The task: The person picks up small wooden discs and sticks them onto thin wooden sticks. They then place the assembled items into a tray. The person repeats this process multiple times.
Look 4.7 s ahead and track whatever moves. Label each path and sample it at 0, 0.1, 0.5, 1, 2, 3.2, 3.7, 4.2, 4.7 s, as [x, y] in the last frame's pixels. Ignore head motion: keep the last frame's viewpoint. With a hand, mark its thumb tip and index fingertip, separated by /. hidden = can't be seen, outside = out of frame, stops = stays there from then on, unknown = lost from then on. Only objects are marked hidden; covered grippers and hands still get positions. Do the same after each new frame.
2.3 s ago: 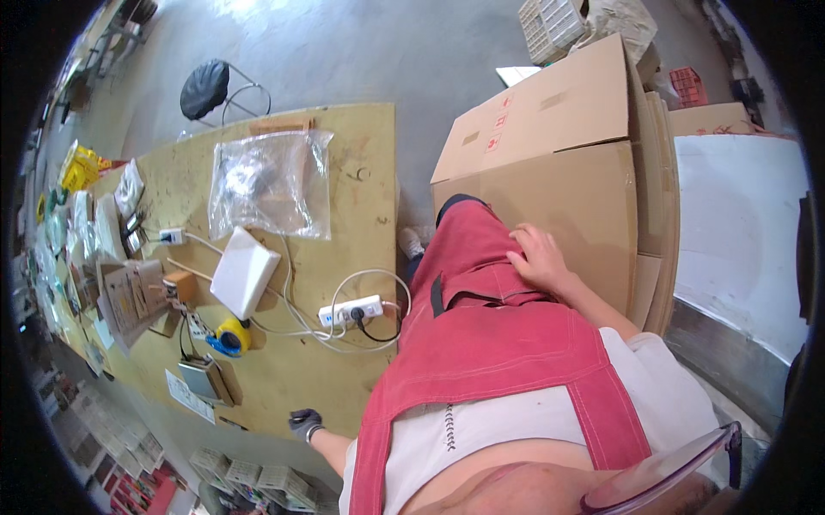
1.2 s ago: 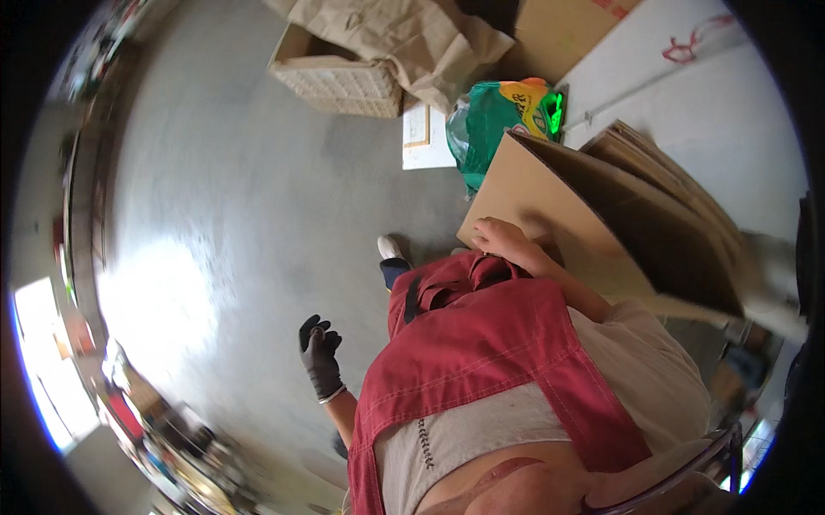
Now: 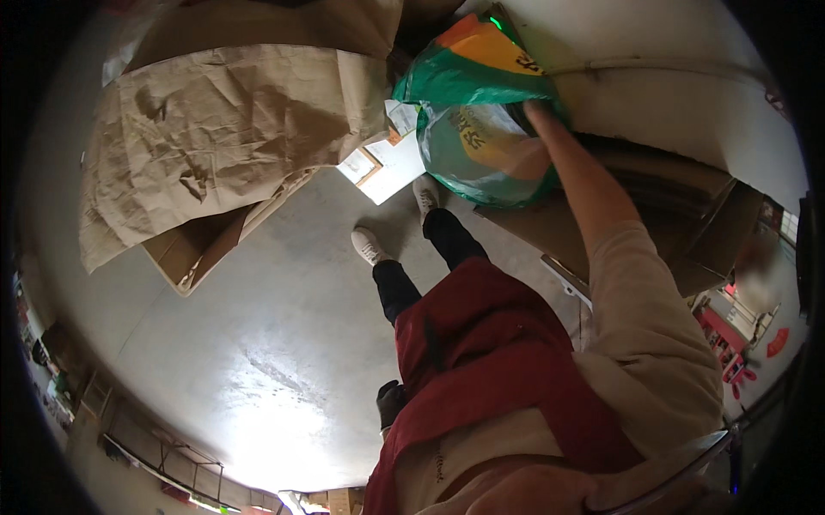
wooden disc with centre hole: hidden hidden hidden hidden [501, 374] [645, 408] [679, 364] [693, 339] [708, 325]
thin wooden stick: hidden hidden hidden hidden [507, 392] [638, 413] [669, 398] [687, 372] [700, 333]
left hand: [397, 384]/[393, 378] [392, 387]/[389, 380] [394, 401]/[392, 396] [403, 404]/[399, 400] [496, 388]/[518, 357] [640, 410]/[651, 406] [675, 371]/[682, 360] [691, 345]/[695, 336] [705, 329]/[711, 323]
right hand: [512, 98]/[515, 90] [533, 88]/[537, 81] [524, 118]/[529, 115] [518, 120]/[521, 120] [516, 401]/[518, 395] [622, 421]/[628, 421] [659, 405]/[673, 396] [685, 372]/[687, 372] [687, 346]/[697, 340]

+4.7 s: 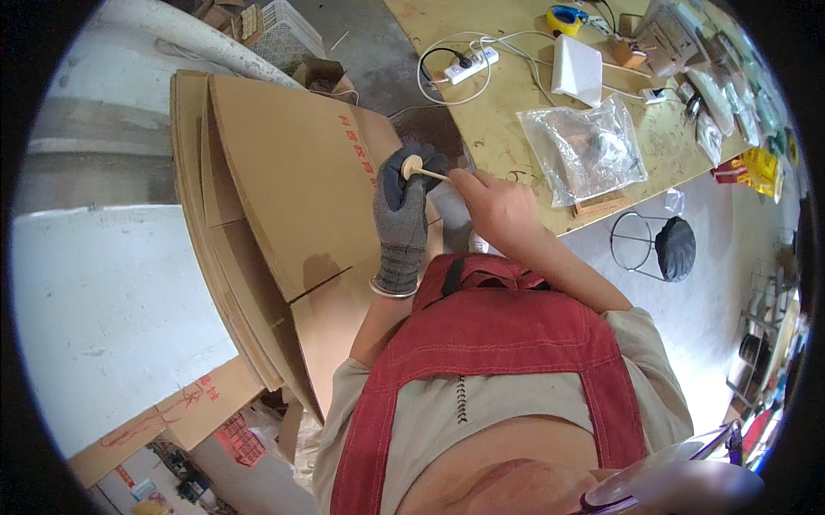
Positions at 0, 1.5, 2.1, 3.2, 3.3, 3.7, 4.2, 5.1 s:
wooden disc with centre hole: [411, 167] [472, 57] [491, 69] [494, 99] [493, 99] [491, 98] [490, 96] [378, 32]
thin wooden stick: [437, 176] [483, 66] [466, 69] [485, 83] [486, 80] [486, 79] [489, 78] [374, 32]
left hand: [418, 180]/[411, 151] [468, 60]/[480, 52] [485, 76]/[501, 75] [478, 109]/[490, 102] [477, 110]/[487, 102] [474, 107]/[486, 102] [462, 95]/[481, 101] [373, 43]/[377, 38]
right hand: [470, 201]/[455, 177] [474, 68]/[480, 51] [521, 83]/[531, 64] [498, 111]/[504, 85] [497, 110]/[502, 85] [495, 110]/[502, 86] [495, 109]/[502, 86] [383, 34]/[380, 16]

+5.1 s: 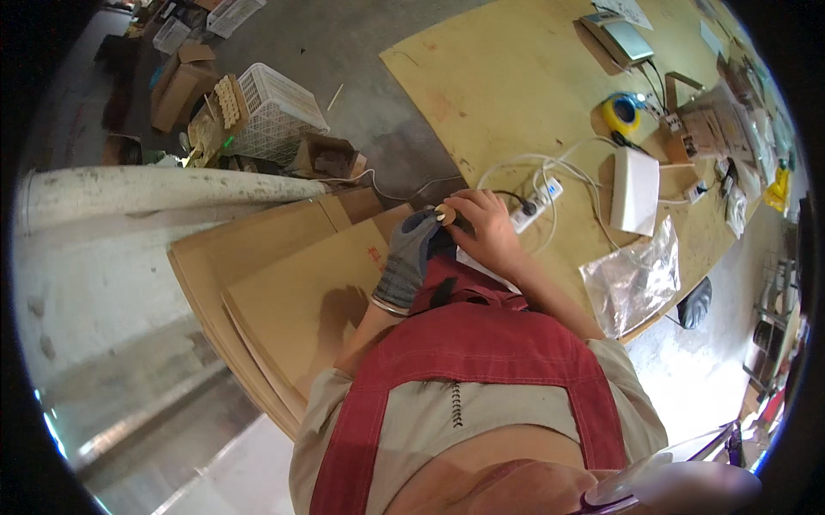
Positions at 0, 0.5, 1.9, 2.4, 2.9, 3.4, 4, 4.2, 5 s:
wooden disc with centre hole: [445, 215] [351, 132] [294, 24] [255, 34] [224, 50] hidden hidden hidden hidden
thin wooden stick: [440, 215] [364, 148] outside outside outside outside [209, 22] [205, 32] [167, 97]
left hand: [438, 226]/[439, 211] [354, 146]/[360, 142] [288, 29]/[290, 26] [249, 38]/[254, 38] [225, 51]/[227, 53] [217, 61]/[220, 62] [205, 98]/[206, 97] [205, 101]/[206, 101] [206, 106]/[209, 104]
right hand: [456, 227]/[450, 200] [355, 141]/[348, 131] outside outside outside outside [213, 17]/[215, 18] [206, 30]/[208, 31] [166, 89]/[168, 88]

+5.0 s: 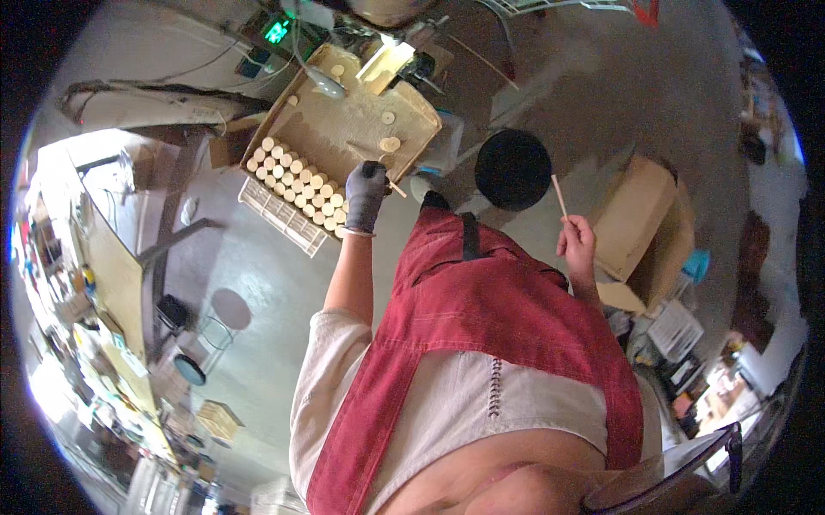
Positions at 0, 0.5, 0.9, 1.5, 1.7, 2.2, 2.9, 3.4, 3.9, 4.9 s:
thin wooden stick: [561, 200] [519, 152] [479, 117] [467, 117] [472, 119] [471, 116] [465, 115] [449, 91] [369, 115] [389, 111]
long flat wooden stick: [383, 179] [369, 161] [365, 162] [346, 162] [354, 172] stops
left hand: [382, 168]/[384, 174] [392, 166]/[389, 170] [398, 156]/[395, 160] [372, 149]/[363, 149] [385, 150]/[366, 145] [392, 147]/[375, 144] [381, 120]/[368, 118] [387, 138]/[382, 142] [434, 214]/[424, 210] [433, 219]/[419, 215]
right hand: [567, 222]/[563, 224] [540, 168]/[540, 167] [497, 113]/[499, 113] [482, 113]/[480, 112] [489, 116]/[486, 115] [489, 115]/[486, 116] [484, 114]/[481, 115] [472, 94]/[464, 89] [395, 115]/[389, 115] [369, 182]/[356, 178]

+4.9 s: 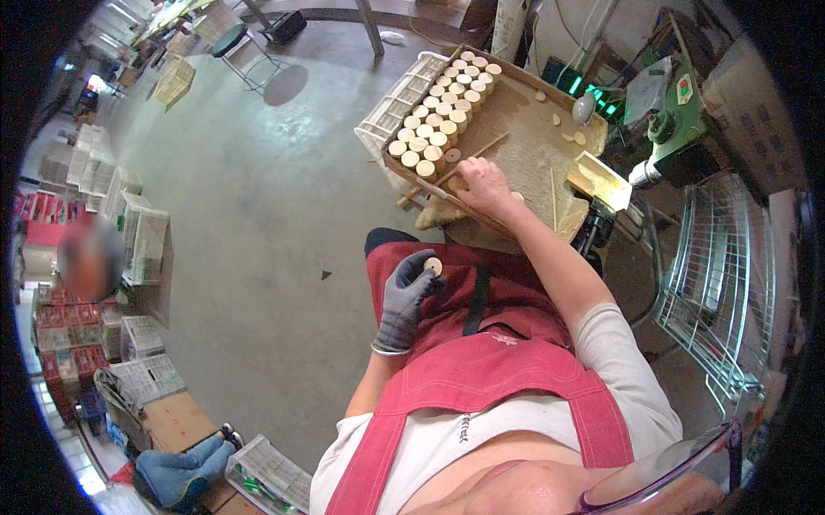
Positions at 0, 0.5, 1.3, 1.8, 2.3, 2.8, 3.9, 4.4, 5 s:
wooden disc with centre hole: [433, 267] [458, 246] [507, 292] [506, 299] [516, 300] [521, 312] [512, 319] [518, 318] [519, 317]
wooden disc with centre hole: [456, 184] [479, 250] [517, 297] [516, 304] [527, 304] [535, 314] [526, 322] [533, 321] [535, 320]
left hand: [432, 271]/[432, 253] [455, 247]/[455, 231] [506, 297]/[510, 284] [504, 306]/[506, 292] [503, 302]/[508, 287] [519, 328]/[535, 291] [516, 336]/[526, 305] stops
right hand: [461, 189]/[464, 174] [481, 259]/[481, 241] [508, 307]/[516, 282] [511, 317]/[517, 293] [514, 314]/[520, 289] [531, 318]/[510, 305] [519, 316]/[492, 311] [530, 314]/[502, 313] [536, 310]/[511, 315]

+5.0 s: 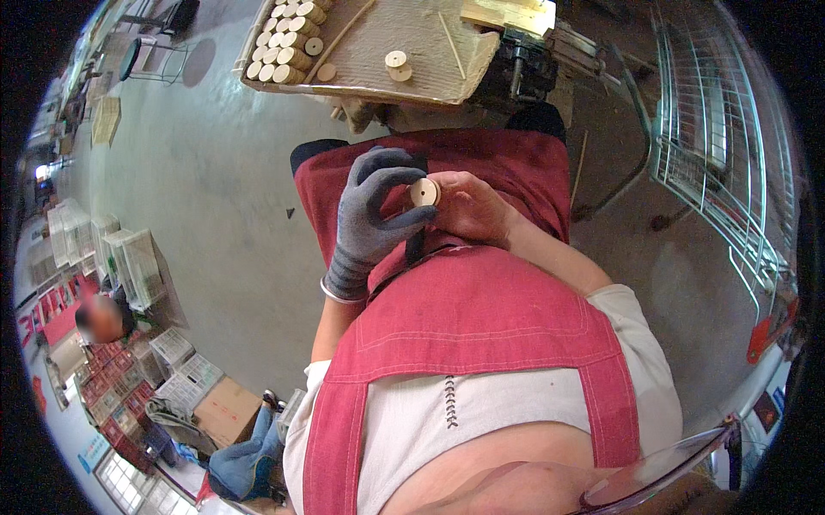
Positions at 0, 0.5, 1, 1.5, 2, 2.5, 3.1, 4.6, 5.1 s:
wooden disc with centre hole: [423, 193] [422, 195] [428, 196] [428, 196] [426, 196] [416, 189] [421, 179] [433, 189] [437, 182]
wooden disc with centre hole: [436, 192] [435, 194] [439, 197] [416, 200] [439, 197] hidden hidden [422, 193] [429, 191]
left hand: [431, 211]/[420, 174] [429, 214]/[417, 178] [436, 219]/[424, 173] [435, 219]/[426, 177] [434, 218]/[423, 177] [422, 206]/[411, 170] [424, 192]/[411, 163] [437, 214]/[430, 171] [443, 211]/[428, 163]
right hand: [446, 178]/[412, 194] [443, 182]/[408, 195] [440, 188]/[409, 197] [441, 188]/[410, 197] [443, 181]/[409, 194] [443, 166]/[410, 177] [431, 185]/[427, 180] [440, 184]/[435, 186] [445, 174]/[437, 181]

